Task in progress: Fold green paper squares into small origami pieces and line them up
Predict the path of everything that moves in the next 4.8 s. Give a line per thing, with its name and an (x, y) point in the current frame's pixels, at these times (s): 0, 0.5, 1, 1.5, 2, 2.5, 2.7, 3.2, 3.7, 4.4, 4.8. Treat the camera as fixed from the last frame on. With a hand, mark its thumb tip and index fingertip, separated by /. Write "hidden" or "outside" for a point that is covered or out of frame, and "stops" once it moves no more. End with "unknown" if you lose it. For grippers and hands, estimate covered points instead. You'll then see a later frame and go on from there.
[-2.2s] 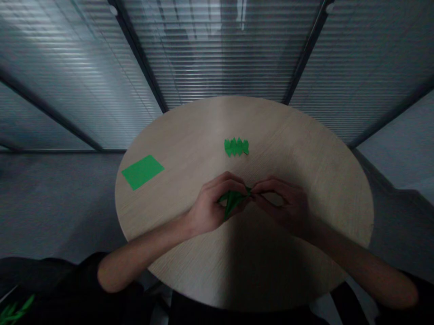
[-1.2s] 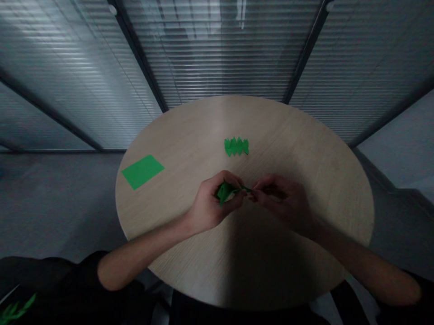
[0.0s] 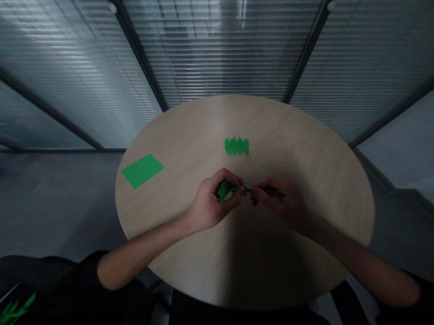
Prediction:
green folded origami paper: (229, 189) (229, 189) (231, 189) (231, 192) (232, 193) (232, 192) (232, 191) (235, 194) (238, 191) (244, 190) (245, 189)
left hand: (243, 192)/(236, 190) (243, 193)/(236, 191) (244, 192)/(237, 190) (245, 192)/(235, 190) (244, 193)/(235, 192) (244, 197)/(240, 189) (243, 195)/(240, 188) (242, 199)/(241, 193) (244, 198)/(246, 186) (243, 196)/(241, 191) (241, 196)/(244, 190)

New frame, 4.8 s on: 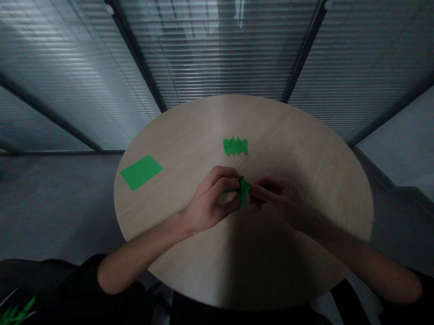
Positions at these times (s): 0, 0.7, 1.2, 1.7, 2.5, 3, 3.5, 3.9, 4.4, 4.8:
left hand: (240, 196)/(243, 190) (245, 200)/(246, 192) (245, 201)/(245, 194) (247, 200)/(240, 192) (236, 188)/(239, 190) (247, 201)/(245, 192) (242, 194)/(243, 193) (242, 192)/(237, 186) (243, 193)/(240, 184) (241, 190)/(238, 186)
right hand: (249, 189)/(249, 195) (251, 192)/(253, 194) (251, 192)/(251, 193) (250, 191)/(251, 190) (254, 193)/(246, 180) (253, 193)/(254, 181) (256, 193)/(253, 185) (255, 194)/(252, 185) (255, 194)/(249, 192) (256, 193)/(252, 186)

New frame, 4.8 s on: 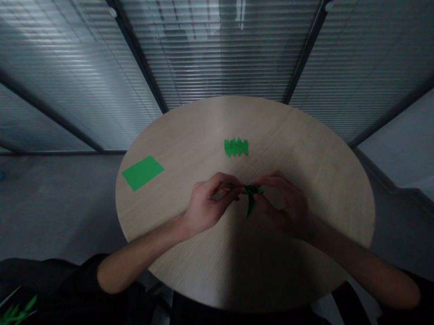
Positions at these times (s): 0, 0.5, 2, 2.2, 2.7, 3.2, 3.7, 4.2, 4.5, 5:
left hand: (242, 191)/(239, 188) (236, 192)/(235, 189) (244, 201)/(246, 200) (243, 201)/(245, 200) (242, 199)/(245, 197) (243, 199)/(246, 186) (242, 198)/(249, 192) (235, 192)/(236, 186) (236, 193)/(237, 189) (250, 198)/(241, 173)
right hand: (257, 194)/(252, 187) (255, 200)/(253, 192) (252, 201)/(251, 202) (251, 201)/(250, 202) (252, 198)/(249, 201) (252, 197)/(250, 196) (254, 197)/(250, 198) (264, 182)/(255, 172) (253, 191)/(250, 172) (253, 192)/(255, 172)

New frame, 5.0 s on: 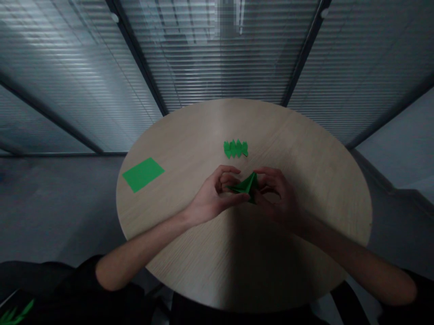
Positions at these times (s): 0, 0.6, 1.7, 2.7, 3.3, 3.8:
left hand: (249, 199)/(240, 174) (244, 185)/(240, 172) (245, 194)/(237, 174) (237, 178)/(231, 170) (238, 191)/(243, 190) (234, 188)/(240, 186)
right hand: (252, 192)/(254, 173) (257, 188)/(261, 173) (256, 180)/(248, 185) (254, 182)/(252, 181) (256, 182)/(265, 181) (257, 192)/(251, 189)

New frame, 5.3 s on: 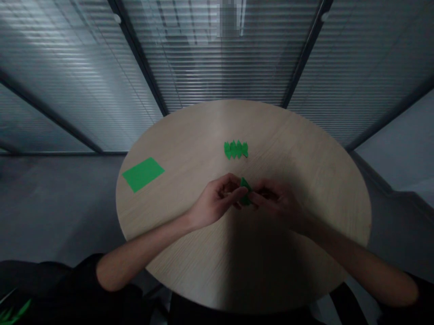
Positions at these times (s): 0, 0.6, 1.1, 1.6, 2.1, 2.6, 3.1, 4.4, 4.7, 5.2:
green folded origami paper: (245, 191) (246, 184) (242, 187) (246, 185) (248, 188) (243, 202) (242, 202) (247, 187) stops
left hand: (250, 191)/(244, 192) (253, 197)/(243, 199) (253, 201)/(250, 203) (250, 194)/(246, 202) (248, 191)/(246, 204) (248, 189)/(239, 195) (246, 187)/(240, 194) (245, 197)/(244, 189) (244, 199)/(244, 182) (243, 198)/(243, 184)
right hand: (247, 195)/(251, 200) (248, 190)/(252, 204) (248, 189)/(252, 205) (252, 187)/(255, 203) (250, 191)/(255, 207) (243, 204)/(243, 214) (243, 202)/(242, 213) (253, 186)/(248, 201) (252, 184)/(246, 200) (251, 184)/(244, 197)

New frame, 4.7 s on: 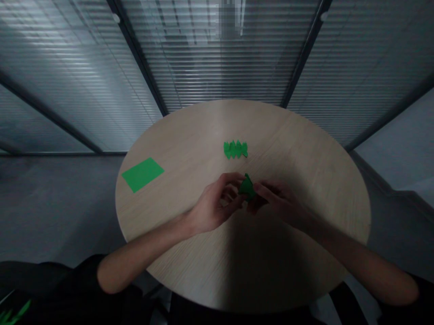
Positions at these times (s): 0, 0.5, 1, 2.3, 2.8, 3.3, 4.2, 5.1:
left hand: (244, 199)/(244, 182) (243, 198)/(243, 183) (245, 196)/(243, 191) (249, 197)/(241, 190) (247, 194)/(239, 185) (251, 195)/(242, 199) (248, 193)/(243, 199) (246, 195)/(242, 190)
right hand: (252, 184)/(246, 200) (251, 183)/(244, 197) (254, 182)/(247, 197) (248, 191)/(244, 197) (248, 191)/(249, 201) (250, 191)/(253, 203) (251, 186)/(252, 183) (244, 191)/(243, 195)

